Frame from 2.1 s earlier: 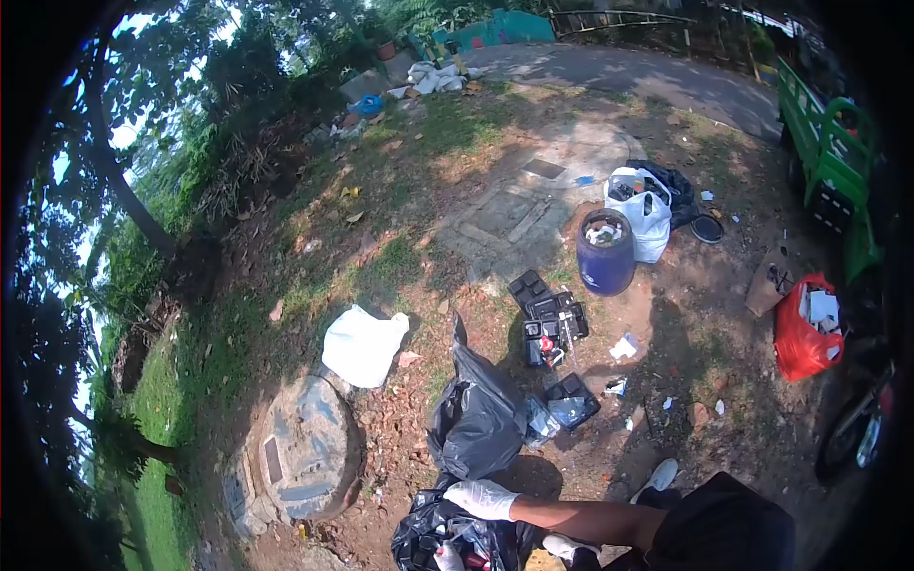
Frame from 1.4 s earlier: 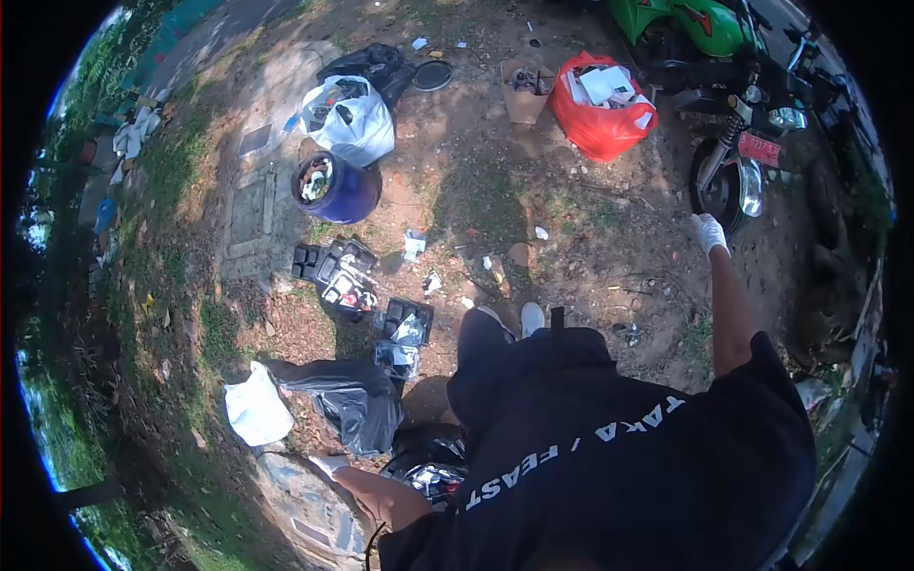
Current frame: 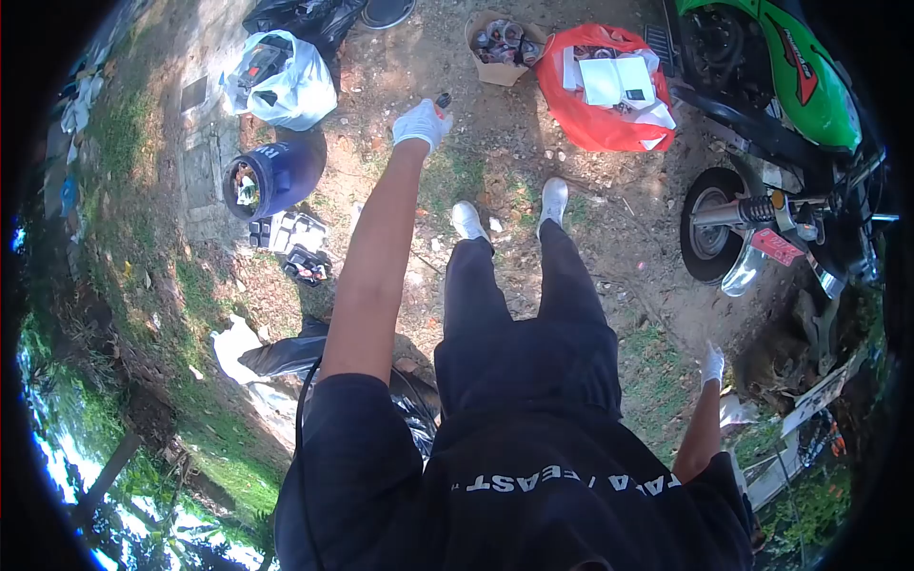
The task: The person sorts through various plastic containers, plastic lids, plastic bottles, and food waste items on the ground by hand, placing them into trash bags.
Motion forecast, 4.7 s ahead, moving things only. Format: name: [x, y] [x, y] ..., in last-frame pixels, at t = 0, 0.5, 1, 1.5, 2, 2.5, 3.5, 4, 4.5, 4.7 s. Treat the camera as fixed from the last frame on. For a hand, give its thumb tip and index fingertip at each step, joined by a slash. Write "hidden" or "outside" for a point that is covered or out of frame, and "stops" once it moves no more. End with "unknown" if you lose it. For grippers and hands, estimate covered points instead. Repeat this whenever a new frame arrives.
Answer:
small dark plastic cup: [443, 101] [495, 29] hidden hidden hidden hidden hidden hidden hidden hidden
left hand: [452, 116]/[433, 114] [513, 52]/[491, 31] [328, 207]/[307, 204] [309, 359]/[308, 372] [258, 336]/[264, 346] [279, 343]/[297, 361] [330, 394]/[344, 399] [386, 321]/[395, 328] [371, 306]/[379, 304] [372, 304]/[382, 302]
right hand: [704, 342]/[703, 344] [695, 408]/[693, 413] [722, 292]/[723, 297] [644, 122]/[651, 132] [444, 23]/[455, 21] [270, 25]/[274, 22] [217, 293]/[218, 284] [294, 305]/[296, 300] [334, 291]/[330, 289] [339, 293]/[334, 292]

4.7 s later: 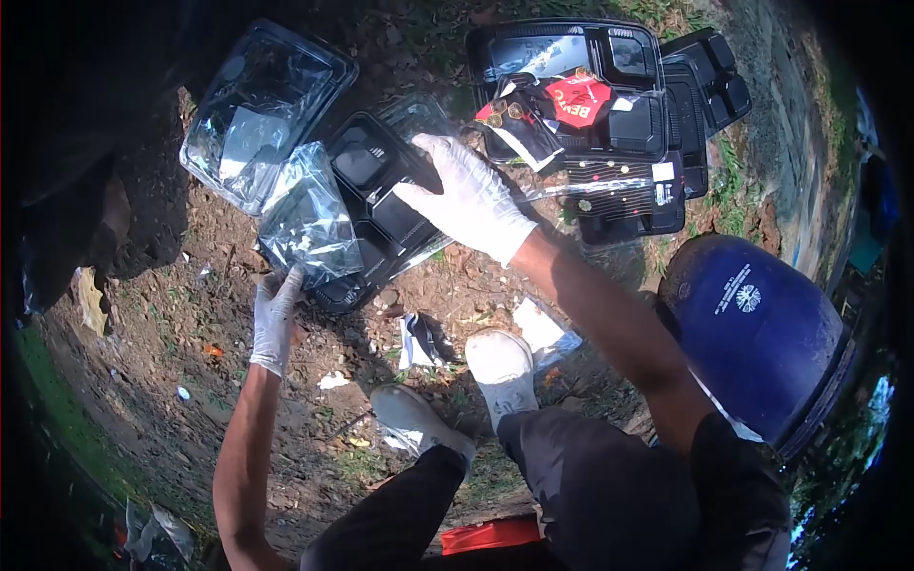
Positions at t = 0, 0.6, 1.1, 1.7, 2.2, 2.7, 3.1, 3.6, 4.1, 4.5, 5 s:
black compartment food tray: [360, 204] [354, 209] [291, 319] [281, 336] [274, 359] stops
clear plastic lid with napkin and sauce packet: [417, 117] [417, 117] [417, 117] [371, 269] [311, 428] stops
crumpled clear plastic wrapper: [308, 214] [307, 206] [268, 355] [298, 381] [324, 401] stops
left hand: [296, 266]/[290, 270] [290, 255]/[289, 245] [248, 375]/[234, 360] [310, 408]/[283, 391] [458, 553]/[450, 532] [451, 536]/[446, 516] [450, 533]/[449, 513] [458, 545]/[465, 526] [361, 394]/[340, 373] [343, 372]/[322, 349] [354, 371]/[324, 331]
right hand: [403, 189]/[422, 141] [387, 201]/[417, 153] [383, 262]/[362, 257] [439, 237]/[430, 212] [440, 258]/[428, 229] [447, 260]/[442, 233] [462, 249]/[457, 223] [457, 257]/[457, 231] [458, 238]/[454, 211] [458, 234]/[452, 209] [462, 232]/[458, 205]

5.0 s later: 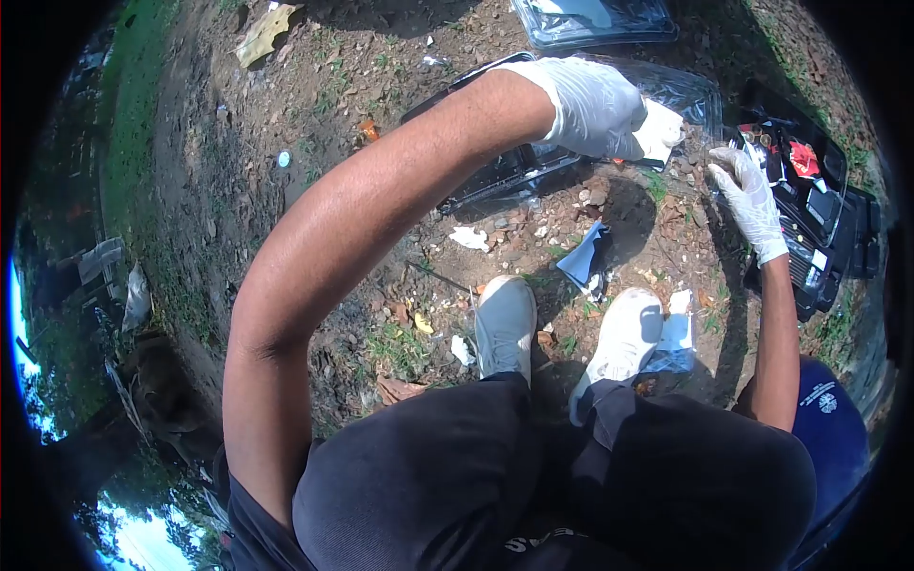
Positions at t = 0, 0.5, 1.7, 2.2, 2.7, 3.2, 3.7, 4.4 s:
black compartment food tray: [500, 171] [500, 171] [512, 123] [509, 127] [552, 122] [643, 131] stops
clear plastic lid with napkin and sauce packet: [668, 114] [668, 114] [645, 130] [649, 128] [649, 128] hidden hidden hidden
clear plastic container with white label: [593, 19] [593, 19] [593, 19] [593, 19] [593, 19] [593, 19] outside [563, 4]
small sauce cup with red lid: [671, 135] [671, 135] [671, 135] [671, 135] [676, 143] [735, 185] [730, 152] [745, 173]
left hand: [637, 160]/[617, 124] [607, 133]/[598, 103] [452, 154]/[452, 146] [445, 146]/[446, 138] [490, 130]/[490, 121] [593, 107]/[562, 109] [565, 12]/[547, 21] [484, 14]/[492, 22]
right hand: [716, 170]/[717, 156] [718, 169]/[720, 157] [706, 145]/[708, 137] [707, 148]/[730, 115] [673, 150]/[682, 123] [737, 158]/[751, 154] [714, 157]/[736, 137] [733, 165]/[745, 158]

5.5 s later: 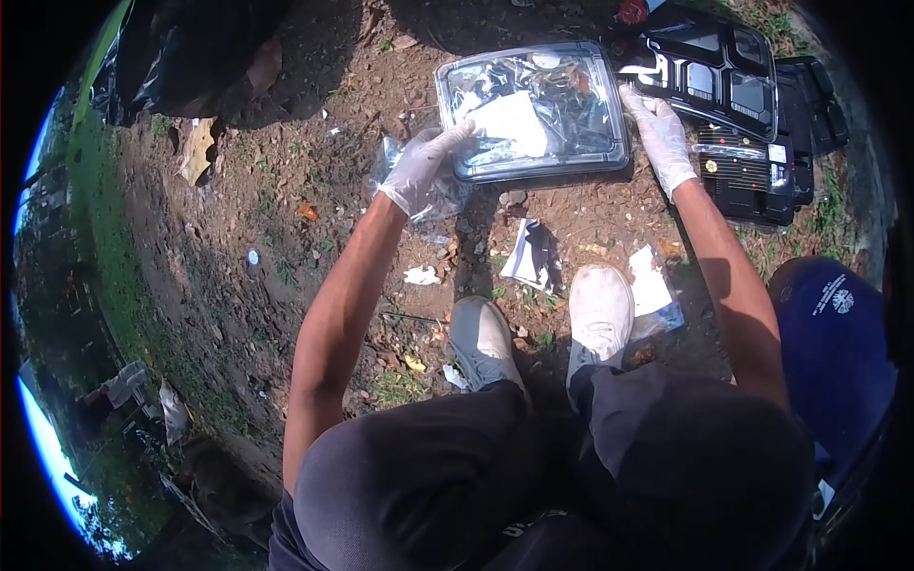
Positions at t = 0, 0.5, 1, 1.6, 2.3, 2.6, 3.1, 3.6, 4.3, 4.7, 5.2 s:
black compartment food tray: [543, 180] [548, 177] [454, 158] hidden hidden hidden hidden hidden hidden hidden hidden
clear plastic container with white label: [531, 111] [529, 105] [368, 53] hidden hidden hidden hidden hidden [126, 26] stops
open black trash bag: [143, 79] [143, 79] [143, 79] [143, 79] [143, 79] [143, 79] [168, 15] [178, 18] [173, 17] [169, 31] [169, 31]
left hand: [465, 125]/[467, 132] [489, 128]/[492, 129] [340, 125]/[368, 116] unknown
right hand: [622, 91]/[634, 114] [614, 92]/[629, 109] [586, 9]/[586, 35] unknown

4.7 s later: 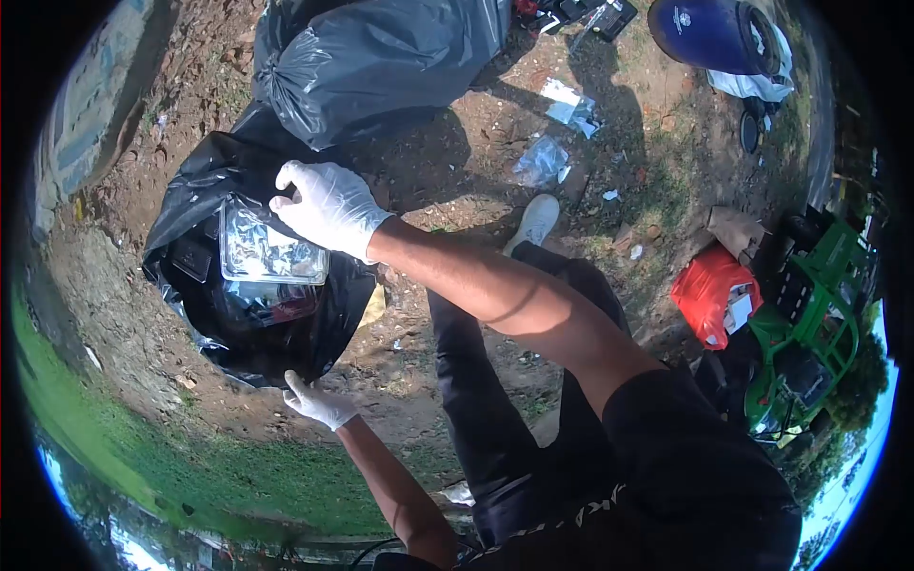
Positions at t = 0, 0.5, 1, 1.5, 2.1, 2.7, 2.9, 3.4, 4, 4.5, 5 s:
crumpled clear plastic wrapper: [541, 160] [541, 160] [535, 157] [528, 158] [533, 111] [514, 108] [503, 114] [423, 228] [242, 308] hidden hidden
plastic packet with white napkin: [563, 98] [563, 98] [563, 98] [563, 98] [552, 98] [544, 99] [533, 105] [456, 208] [247, 300] stops
small sauce cup with red lid: hidden hidden hidden [639, 220] [635, 200] hidden hidden hidden hidden hidden hidden
left hand: [286, 374]/[283, 374] [524, 181]/[511, 174] [576, 184]/[560, 147] [553, 159]/[546, 153] [562, 105]/[557, 102] [536, 93]/[534, 88] [528, 101]/[527, 93] [453, 204]/[445, 190] [245, 336]/[242, 340] [443, 222]/[436, 208] [589, 145]/[593, 119]
right hand: [281, 202]/[294, 190] [651, 167]/[643, 173] [652, 210]/[646, 215] [647, 206]/[640, 211] [640, 185]/[634, 190] [631, 180]/[626, 185] [618, 190]/[614, 196] [594, 182]/[585, 190] [411, 245]/[404, 245] [538, 206]/[535, 208] [635, 178]/[631, 181]

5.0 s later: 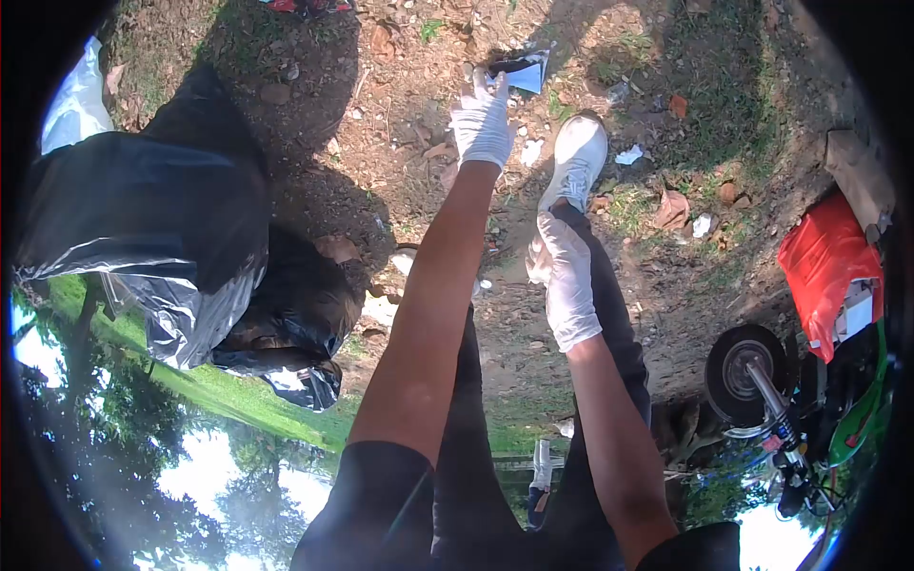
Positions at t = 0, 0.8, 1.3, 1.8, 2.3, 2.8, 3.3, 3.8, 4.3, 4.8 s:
black and white paper scrap: [520, 70] [329, 316] [287, 392] hidden hidden hidden hidden hidden hidden hidden
left hand: [515, 120]/[498, 73] [331, 327]/[313, 320] [284, 401]/[276, 402] [255, 333]/[247, 321] outside [264, 16]/outside outside outside unknown
right hand: [544, 223]/[537, 233] [479, 245]/[480, 257] [322, 394]/[322, 393] [297, 257]/[299, 280] unknown

